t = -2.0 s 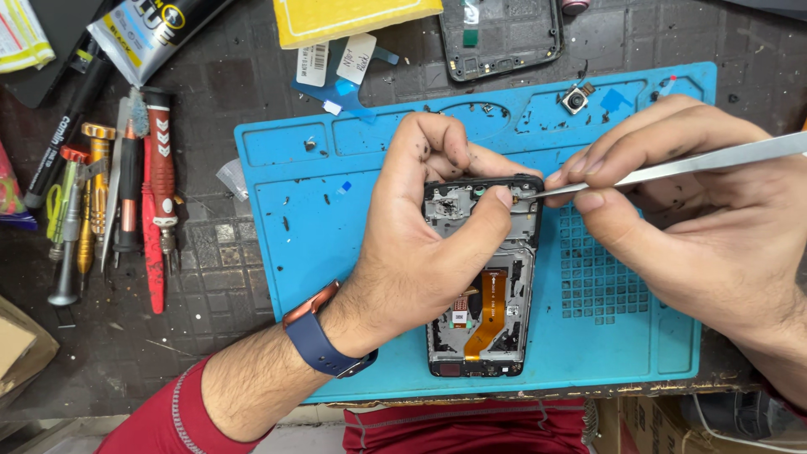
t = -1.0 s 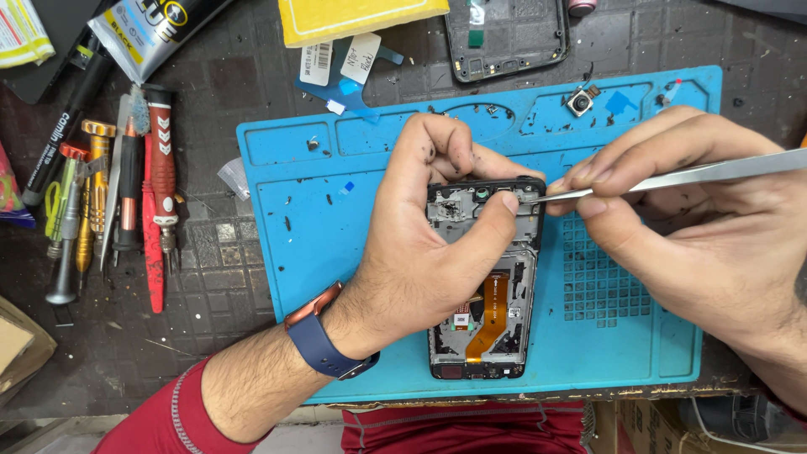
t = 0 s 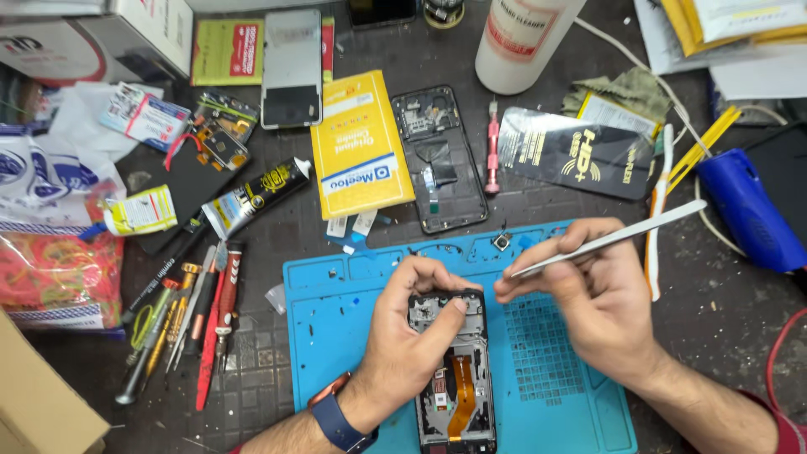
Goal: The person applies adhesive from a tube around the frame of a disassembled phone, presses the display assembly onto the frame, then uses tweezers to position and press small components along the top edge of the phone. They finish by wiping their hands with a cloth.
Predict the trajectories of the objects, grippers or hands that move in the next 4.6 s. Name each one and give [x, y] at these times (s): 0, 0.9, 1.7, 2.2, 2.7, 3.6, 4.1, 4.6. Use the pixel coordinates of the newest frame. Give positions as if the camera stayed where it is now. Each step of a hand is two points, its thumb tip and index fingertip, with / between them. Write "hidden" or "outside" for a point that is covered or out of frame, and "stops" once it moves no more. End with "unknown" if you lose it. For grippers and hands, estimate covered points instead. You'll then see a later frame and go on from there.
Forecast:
long silver tweezers: [610, 238] [573, 284] [598, 269] [587, 273] [591, 276] [595, 284] stops
left hand: [462, 304]/[450, 286] [475, 302]/[474, 295] [468, 305]/[458, 274] [469, 309]/[455, 275] [472, 314]/[456, 276] [479, 320]/[456, 280] [472, 315]/[449, 280] [470, 314]/[449, 278]
right hand: [553, 271]/[562, 247] [514, 298]/[528, 286] [544, 286]/[545, 279] [540, 288]/[539, 287] [540, 290]/[544, 292] [533, 296]/[546, 298] stops

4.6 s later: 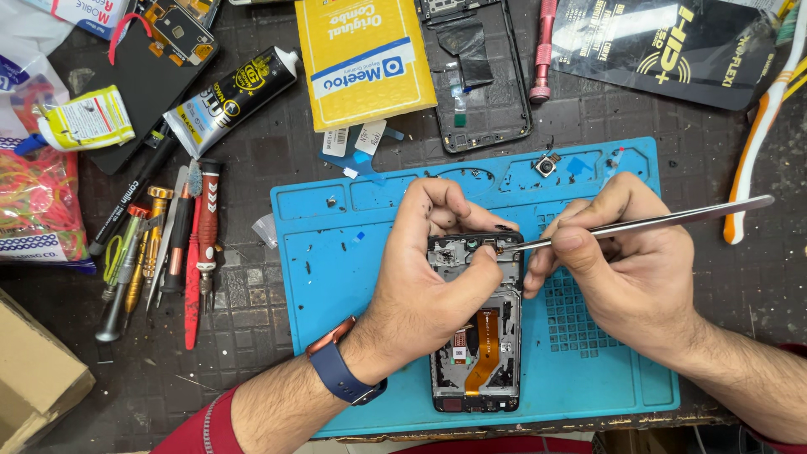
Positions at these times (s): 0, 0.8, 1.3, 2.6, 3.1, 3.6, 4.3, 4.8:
disassembled phone with orange flex cable: [475, 323] [477, 325] [474, 327] [480, 321] [483, 304] [476, 303] [476, 308] [475, 315]
long silver tweezers: [638, 224] [650, 232] [655, 226] [657, 210] [622, 203] [628, 200] [628, 211] [632, 215]
left hand: [490, 251]/[468, 210] [495, 251]/[469, 215] [492, 251]/[461, 221] [493, 248]/[474, 212] [499, 245]/[471, 208] [489, 230]/[462, 212] [492, 236]/[461, 214] [493, 242]/[463, 216]
right hand: [568, 236]/[580, 233] [569, 243]/[586, 243] [574, 237]/[586, 232] [587, 214]/[595, 195] [573, 205]/[560, 181] [577, 214]/[581, 199] [568, 228]/[577, 213] [565, 235]/[576, 221]

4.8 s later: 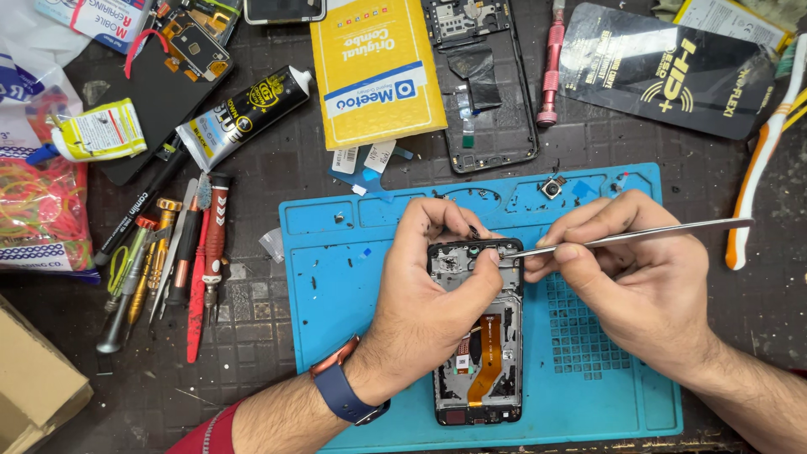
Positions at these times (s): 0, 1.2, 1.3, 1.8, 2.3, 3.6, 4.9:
disassembled phone with orange flex cable: [477, 332] [475, 333] [475, 333] [476, 332] [474, 333] [474, 333] [521, 328]
long silver tweezers: [633, 236] [632, 239] [634, 238] [633, 240] [633, 241] [623, 259] outside
left hand: [495, 259]/[465, 233] [489, 256]/[459, 229] [488, 258]/[458, 231] [490, 259]/[457, 228] [490, 260]/[457, 229] [486, 260]/[449, 228] [517, 329]/[537, 266]
right hand: [567, 254]/[577, 240] [566, 252]/[577, 243] [564, 252]/[577, 244] [567, 253]/[581, 244] [566, 254]/[580, 245] [565, 261]/[581, 256] [761, 105]/[771, 95]

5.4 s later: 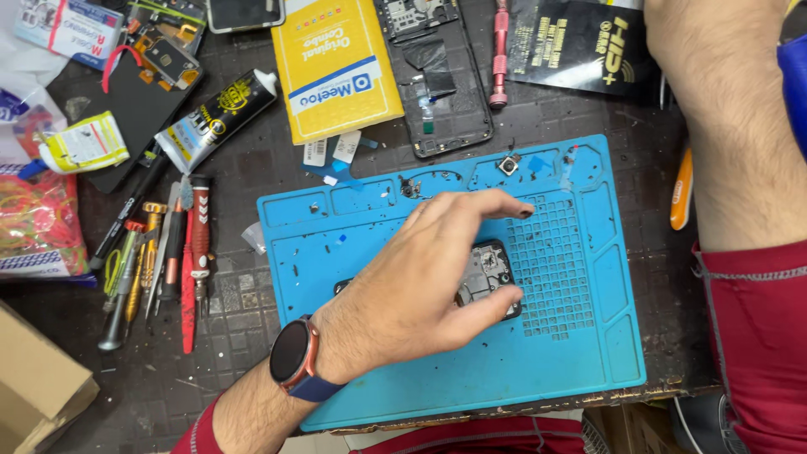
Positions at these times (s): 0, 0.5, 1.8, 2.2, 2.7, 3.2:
disassembled phone with orange flex cable: [469, 282] [458, 308] stops
grey-green cloth: hidden hidden [514, 269] [527, 257] [631, 184] [614, 164]
left hand: [505, 298]/[507, 209] [472, 271]/[429, 189] [505, 358]/[485, 275] [504, 364]/[504, 277] [478, 374]/[444, 222] [374, 285]/[495, 188]

